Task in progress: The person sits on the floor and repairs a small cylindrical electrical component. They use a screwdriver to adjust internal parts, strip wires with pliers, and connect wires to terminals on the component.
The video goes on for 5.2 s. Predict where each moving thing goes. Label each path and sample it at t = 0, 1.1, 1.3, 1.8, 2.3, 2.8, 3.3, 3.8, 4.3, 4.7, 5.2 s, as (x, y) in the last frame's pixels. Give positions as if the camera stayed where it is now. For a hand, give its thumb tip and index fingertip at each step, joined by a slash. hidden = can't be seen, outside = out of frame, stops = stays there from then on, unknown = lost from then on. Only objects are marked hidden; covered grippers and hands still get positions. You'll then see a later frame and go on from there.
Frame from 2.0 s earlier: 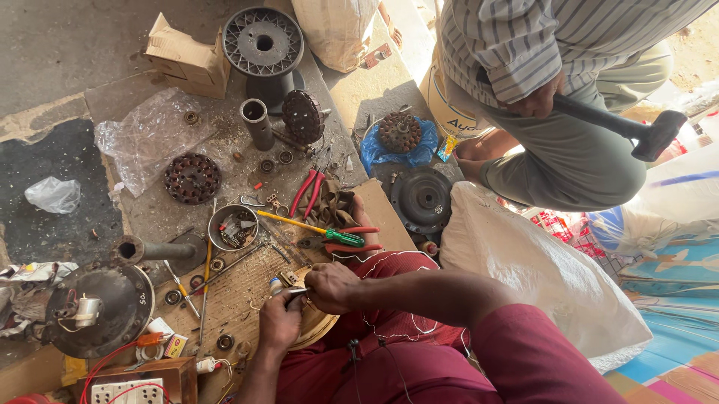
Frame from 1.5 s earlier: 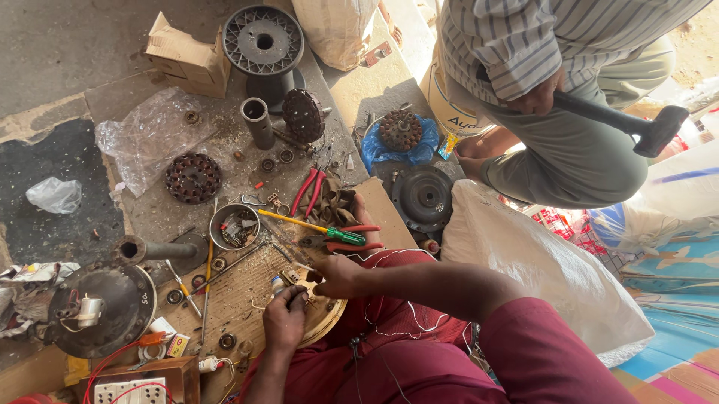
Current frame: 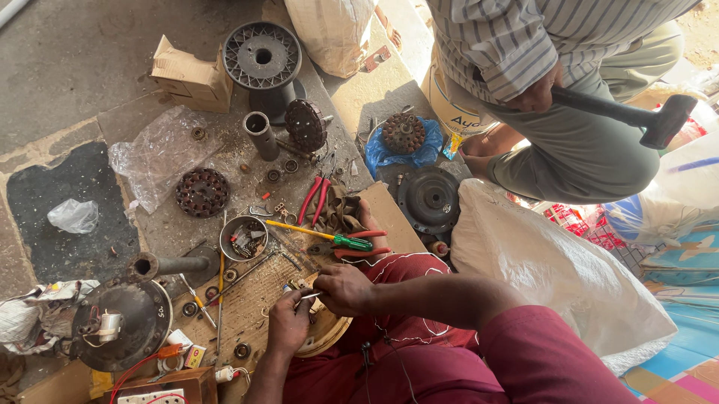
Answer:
round cream fan motor housing with capacitor: (315, 319) (326, 321) (321, 315) (321, 315) (322, 315) (321, 316) (322, 316) (324, 316) (325, 318) (328, 319) (335, 310)
small yellow-handled screwdriver: (312, 295) (316, 272) (320, 278) (345, 258) (340, 265) (337, 270) (329, 270) (349, 264) (343, 273) (332, 265) (349, 251)
left hand: (311, 299)/(313, 291) (314, 291)/(312, 285) (317, 293)/(314, 290) (322, 293)/(319, 290) (324, 292)/(322, 291) (325, 292)/(324, 292) (323, 291)/(320, 286) (316, 291)/(315, 287) (319, 293)/(322, 289) (322, 292)/(322, 288) (314, 297)/(315, 294)
right hand: (321, 296)/(321, 292) (316, 277)/(327, 281) (322, 284)/(333, 286) (335, 271)/(340, 277) (333, 285)/(334, 283) (334, 286)/(334, 282) (326, 283)/(334, 274) (331, 270)/(330, 273) (327, 280)/(326, 283) (326, 282)/(330, 284) (349, 257)/(345, 248)

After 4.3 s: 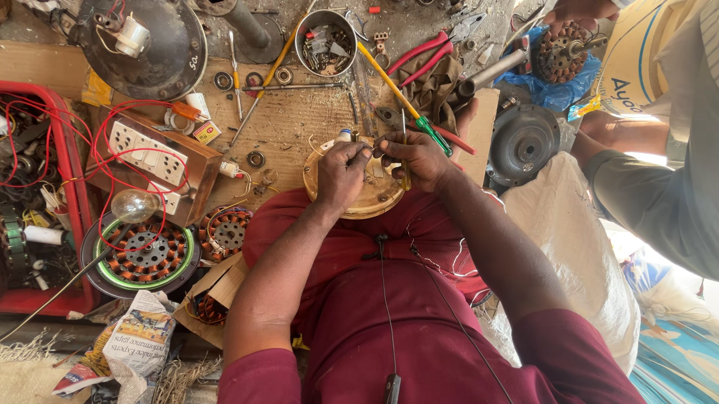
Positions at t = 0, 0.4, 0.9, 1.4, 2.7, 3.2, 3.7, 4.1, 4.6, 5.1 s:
small yellow-handled screwdriver: (404, 150) (399, 134) (429, 135) (401, 163) (393, 154) (382, 151) (385, 156) (375, 146) hidden hidden
left hand: (369, 151)/(372, 148) (373, 151)/(373, 148) (359, 150)/(360, 146) (350, 152)/(352, 155) (351, 153)/(349, 158) (352, 151)/(350, 148) (353, 148)/(353, 149) (352, 142)/(352, 148) (355, 128)/(359, 130) (353, 130)/(353, 142)
right hand: (385, 144)/(380, 146) (382, 145)/(381, 149) (427, 142)/(426, 129) (400, 172)/(401, 157) (391, 158)/(400, 150) (390, 149)/(400, 167) (383, 160)/(391, 152) (384, 159)/(393, 154) (382, 167)/(383, 151) (387, 159)/(387, 143)

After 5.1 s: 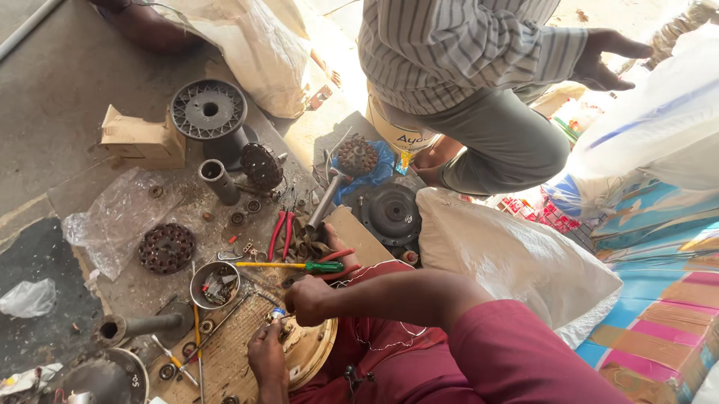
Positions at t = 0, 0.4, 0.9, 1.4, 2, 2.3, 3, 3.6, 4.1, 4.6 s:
small yellow-handled screwdriver: hidden hidden hidden hidden hidden hidden (281, 318) (307, 303) (286, 335) (288, 322)
left hand: (273, 324)/(281, 330) (275, 324)/(282, 327) (275, 325)/(279, 327) (272, 324)/(277, 324) (273, 324)/(278, 325) (271, 327)/(275, 329) (271, 325)/(268, 335) (274, 350)/(272, 344) (281, 352)/(266, 344) (289, 342)/(277, 340)
right hand: (299, 324)/(292, 313) (308, 320)/(299, 320) (297, 318)/(301, 320) (301, 307)/(301, 315) (297, 307)/(291, 311) (294, 311)/(291, 311) (291, 310)/(289, 307) (315, 315)/(310, 299) (291, 342)/(279, 331) (292, 328)/(282, 321)

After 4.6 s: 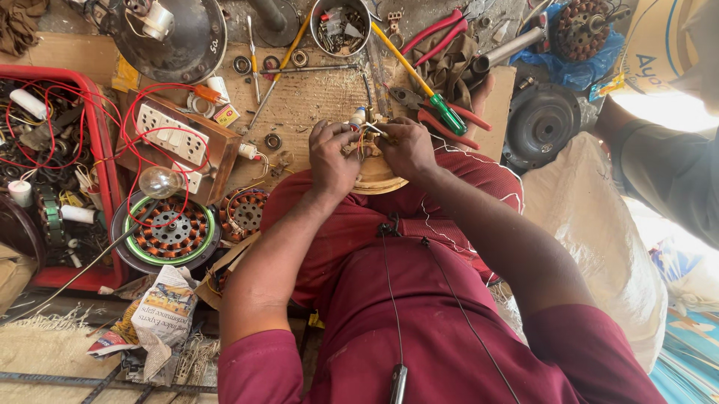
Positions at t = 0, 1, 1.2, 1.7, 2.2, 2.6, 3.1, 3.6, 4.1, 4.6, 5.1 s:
round cream fan motor housing with capacitor: (368, 164) (370, 168) (370, 167) (368, 163) (370, 162) (372, 157) (372, 151) (365, 150) (383, 145) (372, 141) (378, 158)
small yellow-handled screwdriver: (379, 131) (372, 132) (377, 140) (391, 138) (389, 123) (423, 121) (405, 142) (404, 142) hidden hidden hidden
left hand: (365, 147)/(358, 136) (364, 132)/(363, 127) (361, 126)/(361, 133) (355, 127)/(355, 129) (335, 142)/(333, 139) (346, 139)/(343, 128) (373, 137)/(375, 133) (376, 145)/(378, 140) (380, 127)/(380, 122) (366, 127)/(367, 127) (370, 136)/(373, 128)
right hand: (378, 140)/(375, 126) (378, 136)/(371, 125) (381, 144)/(372, 129) (384, 144)/(389, 142) (375, 144)/(378, 130) (403, 135)/(406, 131) (397, 156)/(402, 151) (393, 154)/(396, 145) (397, 148)/(397, 127) (397, 138)/(398, 118) (395, 139)/(400, 138)

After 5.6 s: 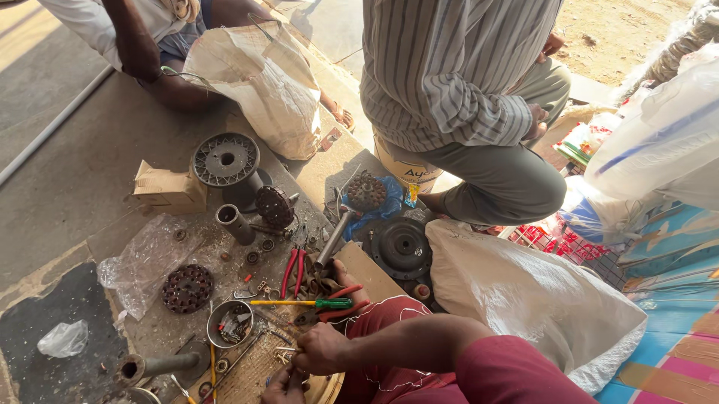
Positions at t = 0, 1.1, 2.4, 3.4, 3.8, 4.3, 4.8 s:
round cream fan motor housing with capacitor: (315, 385) outside outside outside outside (295, 403) outside
small yellow-handled screwdriver: hidden (304, 369) (307, 365) (306, 373) (309, 357) (323, 342) (310, 380)
left hand: (300, 368)/(300, 361) (290, 393)/(288, 392) (292, 386)/(290, 387) (305, 381)/(302, 381) (301, 369)/(298, 369) (300, 375)/(286, 381) (299, 373)/(288, 381)
right hand: (297, 355)/(309, 358) (309, 385)/(313, 380) (307, 378)/(307, 370) (306, 378)/(302, 372) (306, 370)/(307, 353) (314, 357)/(312, 352) (309, 380)/(296, 376)

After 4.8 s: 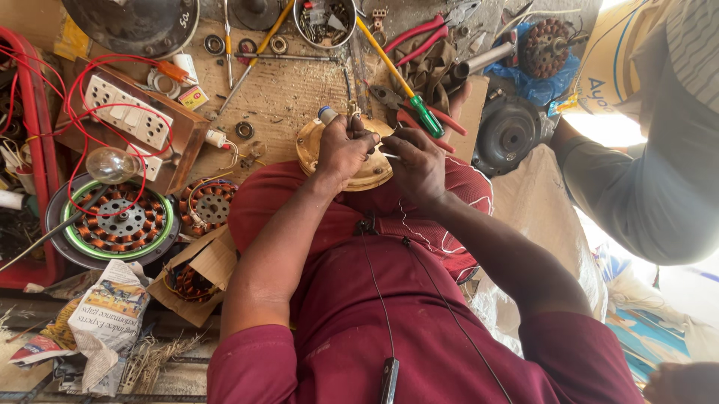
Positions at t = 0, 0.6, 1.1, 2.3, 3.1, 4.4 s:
small yellow-handled screwdriver: (391, 156) (388, 177) (395, 153) (384, 148) (393, 133) (396, 122)
left hand: (377, 136)/(363, 130) (369, 136)/(352, 128) (372, 136)/(355, 131) (364, 150)/(369, 145) (363, 141)/(365, 134) (358, 137)/(358, 131)
right hand: (388, 155)/(386, 140) (383, 136)/(380, 141) (382, 149)/(385, 135) (375, 149)/(379, 146) (376, 132)/(378, 144) (379, 131)/(379, 130)

